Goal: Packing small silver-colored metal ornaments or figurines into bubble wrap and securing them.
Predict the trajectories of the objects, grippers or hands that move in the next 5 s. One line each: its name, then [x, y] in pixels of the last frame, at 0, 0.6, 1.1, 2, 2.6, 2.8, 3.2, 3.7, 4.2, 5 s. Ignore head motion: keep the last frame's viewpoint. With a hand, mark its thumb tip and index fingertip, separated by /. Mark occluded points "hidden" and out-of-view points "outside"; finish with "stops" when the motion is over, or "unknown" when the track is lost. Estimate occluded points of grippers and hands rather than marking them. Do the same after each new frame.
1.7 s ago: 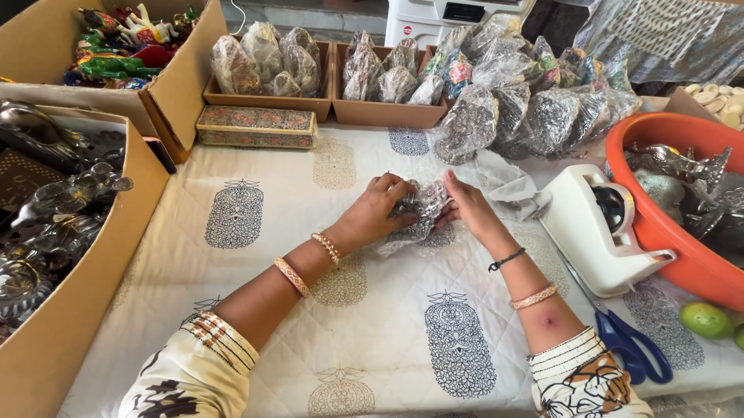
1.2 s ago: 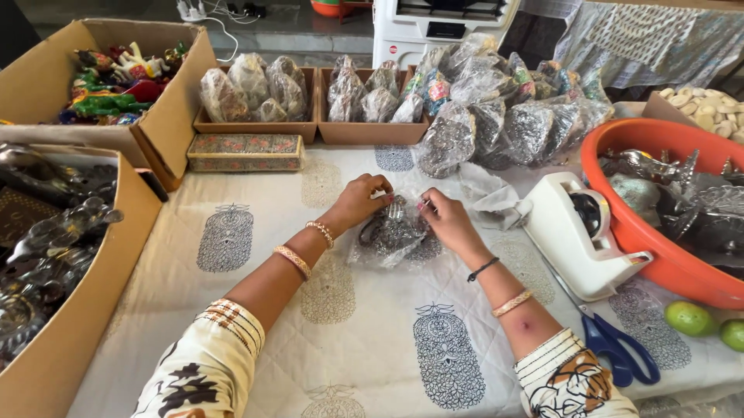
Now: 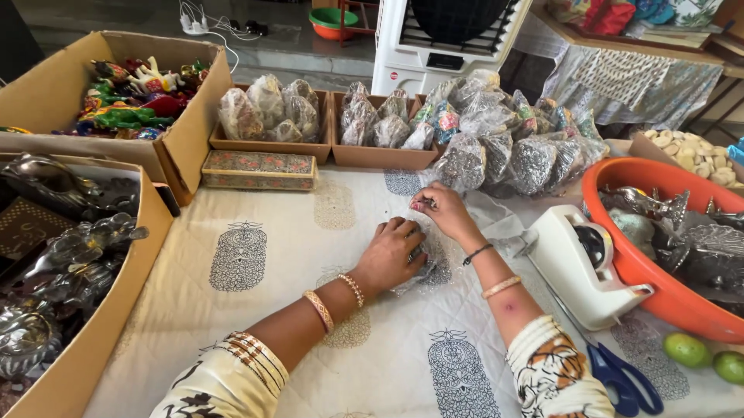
left hand: [423, 258]/[422, 237] [406, 224]/[396, 205] [411, 222]/[406, 217] [424, 249]/[406, 207] [423, 246]/[422, 233] [422, 250]/[422, 241] [419, 272]/[423, 241] [417, 276]/[423, 241] [413, 277]/[423, 247] [408, 265]/[425, 239]
right hand: [413, 210]/[414, 206] [426, 234]/[421, 229] [424, 233]/[418, 214] [417, 223]/[413, 221] [436, 221]/[436, 211] [434, 250]/[433, 233] [445, 258]/[447, 241] [438, 256]/[441, 246] [423, 279]/[428, 265] [391, 300]/[399, 292]

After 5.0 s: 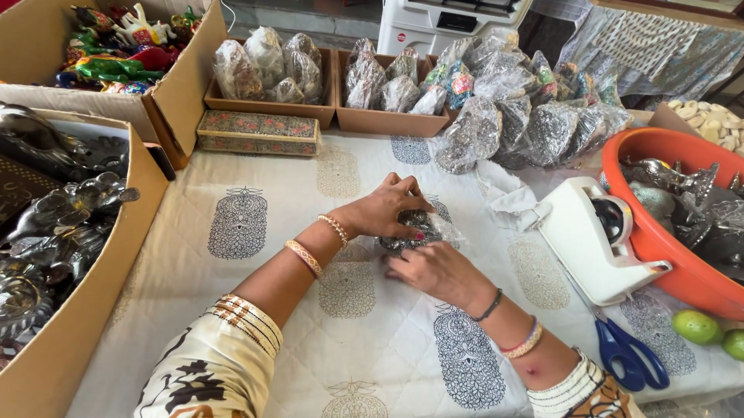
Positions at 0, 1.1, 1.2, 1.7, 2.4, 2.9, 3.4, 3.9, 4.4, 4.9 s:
silver ornament in clear plastic wrap: [413, 230] [420, 228] [421, 229] [421, 225] [418, 219] [418, 216] [418, 215] [419, 215] [419, 214] [425, 219]
left hand: [414, 240]/[432, 214] [410, 255]/[434, 208] [411, 253]/[434, 207] [408, 247]/[430, 200] [407, 242]/[426, 194] [406, 236]/[423, 189] [405, 235]/[422, 189] [406, 237]/[422, 189] [402, 250]/[422, 184] [412, 246]/[427, 189]
right hand: [397, 275]/[405, 268] [434, 254]/[434, 243] [432, 257]/[437, 241] [435, 257]/[433, 246] [433, 248]/[431, 240] [424, 249]/[422, 241] [422, 257]/[400, 248] [417, 252]/[417, 242] [425, 237]/[426, 227] [427, 236]/[428, 221]

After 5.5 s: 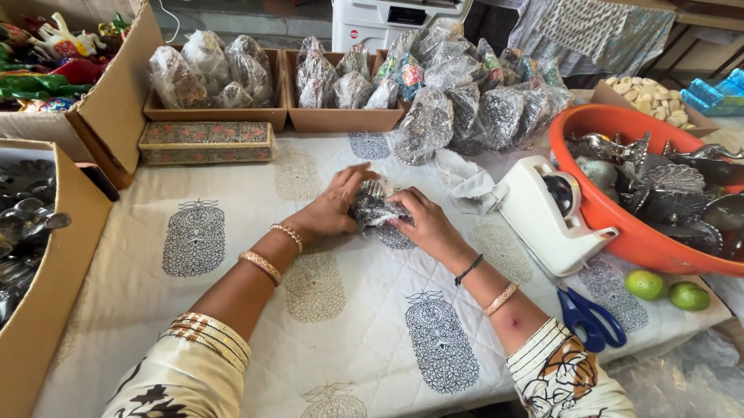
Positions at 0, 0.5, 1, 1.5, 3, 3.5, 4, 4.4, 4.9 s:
silver ornament in clear plastic wrap: [375, 208] [379, 204] [389, 219] [380, 217] [382, 218] [383, 218] [379, 220] [378, 222] [384, 224]
left hand: [357, 231]/[379, 177] [361, 223]/[377, 179] [374, 245]/[394, 192] [355, 222]/[378, 200] [355, 223]/[361, 224] [363, 235]/[370, 212] [326, 203]/[339, 198] [354, 223]/[370, 213] [364, 228]/[371, 230]
right hand: [389, 223]/[390, 200] [401, 201]/[392, 197] [394, 213]/[393, 184] [381, 240]/[384, 196] [385, 240]/[379, 237] [386, 249]/[391, 240] [380, 236]/[397, 235] [378, 233]/[387, 212] [381, 238]/[384, 206]

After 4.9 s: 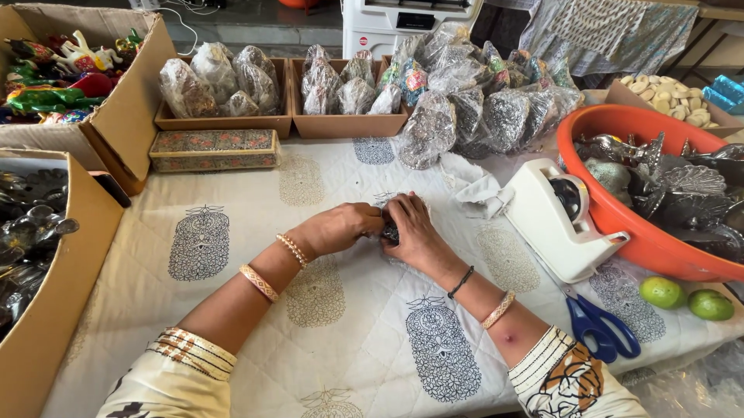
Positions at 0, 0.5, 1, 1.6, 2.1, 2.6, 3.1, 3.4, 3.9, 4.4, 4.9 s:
silver ornament in clear plastic wrap: [387, 229] [386, 226] [384, 221] [392, 217] [392, 220] [395, 220] [397, 220] [397, 217] [403, 219] stops
left hand: [367, 233]/[373, 235] [376, 241]/[385, 203] [378, 246]/[391, 197] [384, 249]/[401, 186] [384, 248]/[402, 191] [383, 250]/[402, 192] [390, 254]/[401, 190] [391, 249]/[402, 193] [390, 249]/[402, 193] [393, 251]/[400, 196] [393, 257]/[406, 182]
right hand: [385, 243]/[387, 211] [386, 244]/[391, 216] [389, 239]/[394, 217] [398, 277]/[392, 242] [402, 244]/[408, 239] [407, 240]/[412, 230] [407, 237]/[412, 232] [404, 236]/[411, 229] [422, 223]/[428, 208] [425, 244]/[417, 221] [418, 220]/[422, 206]

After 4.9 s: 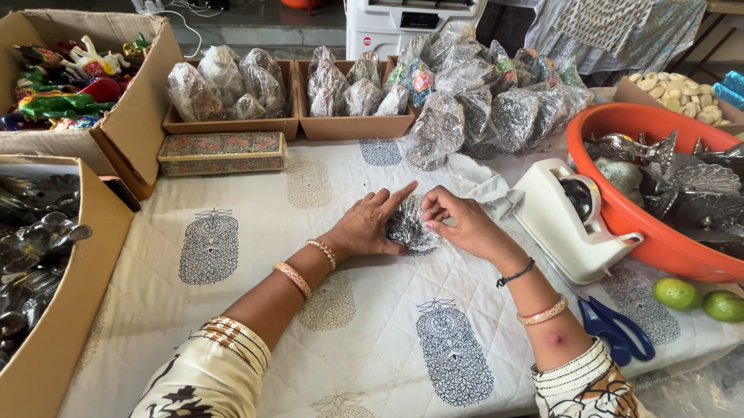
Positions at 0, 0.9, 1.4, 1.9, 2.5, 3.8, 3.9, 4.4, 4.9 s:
right hand: [427, 222]/[431, 207] [421, 212]/[426, 201] [419, 199]/[422, 191] [432, 186]/[433, 186] [414, 200]/[415, 199] [431, 237]/[431, 216] [434, 249]/[430, 222] [432, 242]/[427, 234] [435, 246]/[426, 232]

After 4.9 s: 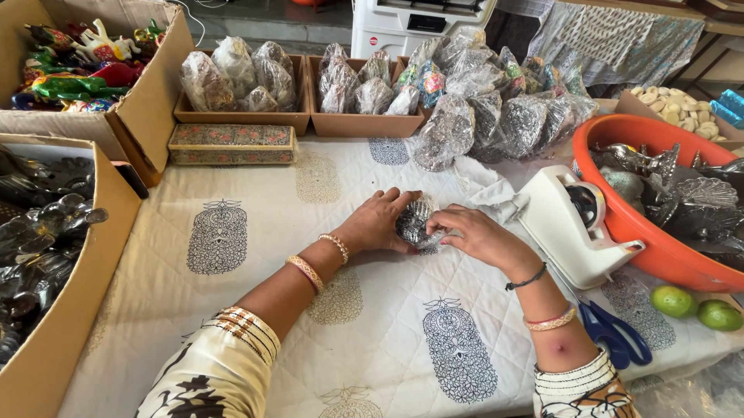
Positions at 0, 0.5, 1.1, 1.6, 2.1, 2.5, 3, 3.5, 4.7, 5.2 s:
right hand: [442, 244]/[434, 230] [436, 248]/[433, 228] [454, 243]/[441, 219] [448, 230]/[440, 226] [441, 243]/[447, 222] [438, 235]/[439, 224] [437, 234]/[443, 224] [433, 233]/[436, 225] [440, 238]/[443, 231] [440, 235]/[446, 228]

